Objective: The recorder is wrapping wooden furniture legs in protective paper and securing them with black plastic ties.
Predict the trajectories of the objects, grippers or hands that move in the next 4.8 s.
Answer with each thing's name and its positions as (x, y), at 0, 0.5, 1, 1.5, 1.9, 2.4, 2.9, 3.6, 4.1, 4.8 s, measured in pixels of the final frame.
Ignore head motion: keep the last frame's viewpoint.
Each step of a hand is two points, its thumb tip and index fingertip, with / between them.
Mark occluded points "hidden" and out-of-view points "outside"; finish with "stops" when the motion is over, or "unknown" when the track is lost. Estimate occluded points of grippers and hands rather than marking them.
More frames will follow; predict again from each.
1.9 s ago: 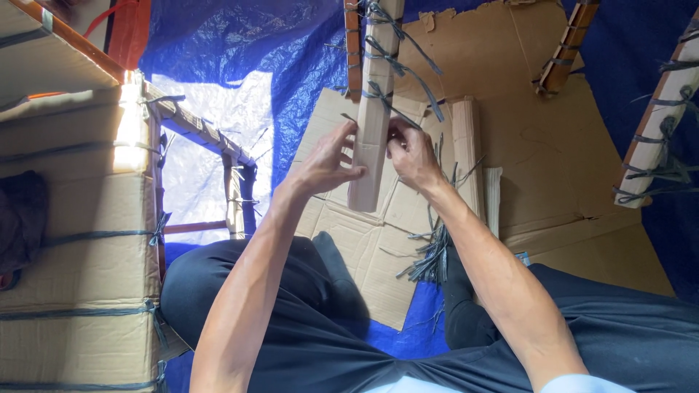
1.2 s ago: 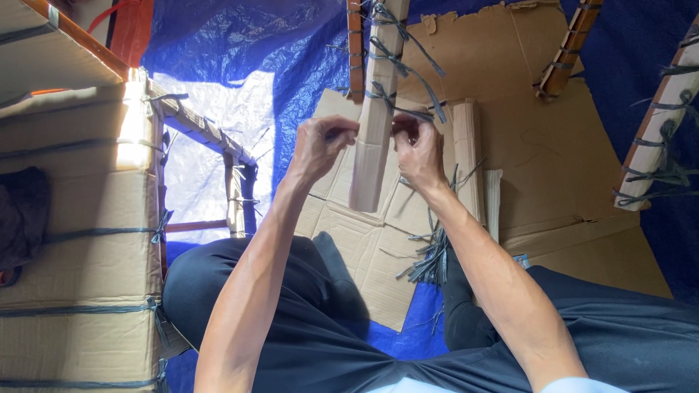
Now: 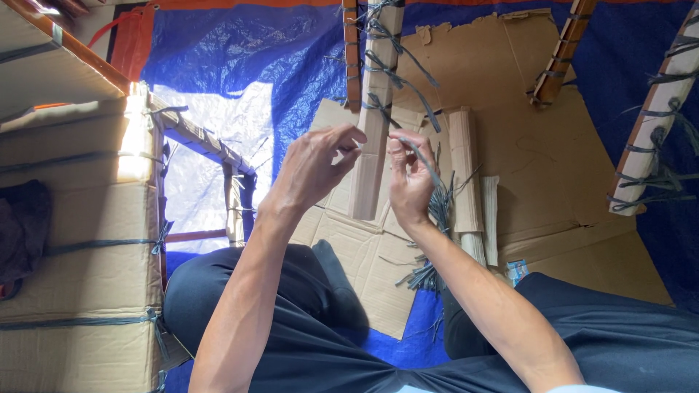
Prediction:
black plastic tie: (393, 136) (373, 138) (371, 139) (370, 139) (379, 145) (375, 140) (370, 137) (378, 132) (368, 141) (381, 132)
left hand: (356, 153)/(360, 141) (374, 158)/(381, 148) (349, 127)/(367, 113) (367, 145)/(366, 136) (377, 129)/(370, 142) (356, 134)/(357, 133) (348, 133)/(348, 136) (371, 138)/(371, 128) (365, 145)/(365, 134) (369, 135)/(379, 124)
right hand: (392, 144)/(391, 139) (376, 148)/(373, 135) (374, 143)/(371, 148) (375, 144)/(375, 137) (377, 150)/(383, 145) (392, 144)/(397, 146) (385, 147)/(392, 145) (371, 144)/(372, 140) (370, 146)/(369, 142) (376, 138)/(387, 135)

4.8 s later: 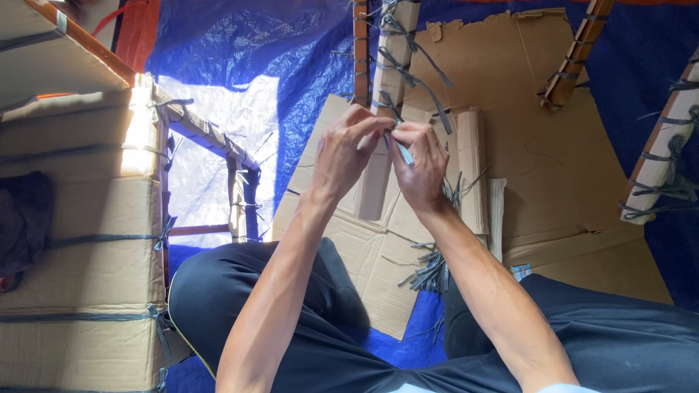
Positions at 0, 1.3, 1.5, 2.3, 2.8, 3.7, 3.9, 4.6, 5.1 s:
black plastic tie: hidden hidden hidden (455, 189) (460, 190) (414, 146) (394, 149) (365, 152) (377, 157)
left hand: (379, 132)/(389, 121) (362, 118)/(368, 101) (370, 116)/(375, 97) (365, 119)/(369, 99) (363, 122)/(367, 103) (344, 134)/(353, 118) (359, 157)/(369, 142) (334, 141)/(334, 140) (360, 179)/(363, 173)
right hand: (386, 136)/(396, 132) (453, 195)/(454, 195) (450, 194)/(451, 192) (448, 189)/(452, 192) (449, 189)/(452, 196) (414, 138)/(408, 138) (382, 154)/(387, 164) (388, 183)/(388, 177) (390, 164)/(388, 156)

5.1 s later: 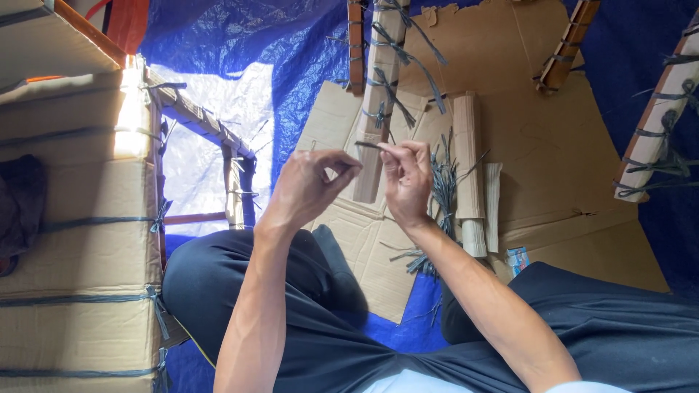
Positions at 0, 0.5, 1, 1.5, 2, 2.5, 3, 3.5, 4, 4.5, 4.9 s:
left hand: (354, 170)/(357, 164) (380, 144)/(381, 137) (375, 138)/(368, 150) (330, 129)/(345, 138) (334, 136)/(348, 147) (363, 144)/(363, 134) (381, 184)/(351, 155) (386, 190)/(362, 156) (369, 166)/(372, 135) (375, 139)/(369, 137) (371, 144)/(379, 132)
right hand: (384, 154)/(383, 146) (374, 155)/(370, 149) (377, 156)/(382, 152) (409, 142)/(407, 149) (392, 150)/(394, 152) (367, 147)/(371, 145) (378, 142)/(379, 147) (380, 139)/(377, 145) (379, 152)/(376, 147) (383, 146)/(387, 139) (383, 143)/(386, 137)

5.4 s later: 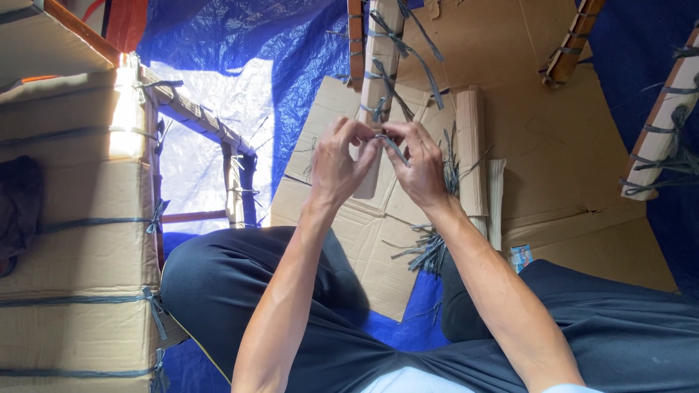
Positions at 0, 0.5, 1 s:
left hand: (375, 143)/(370, 136) (372, 142)/(370, 134) (346, 129)/(354, 135)
right hand: (381, 144)/(386, 131) (384, 148)/(390, 142) (405, 133)/(407, 138)

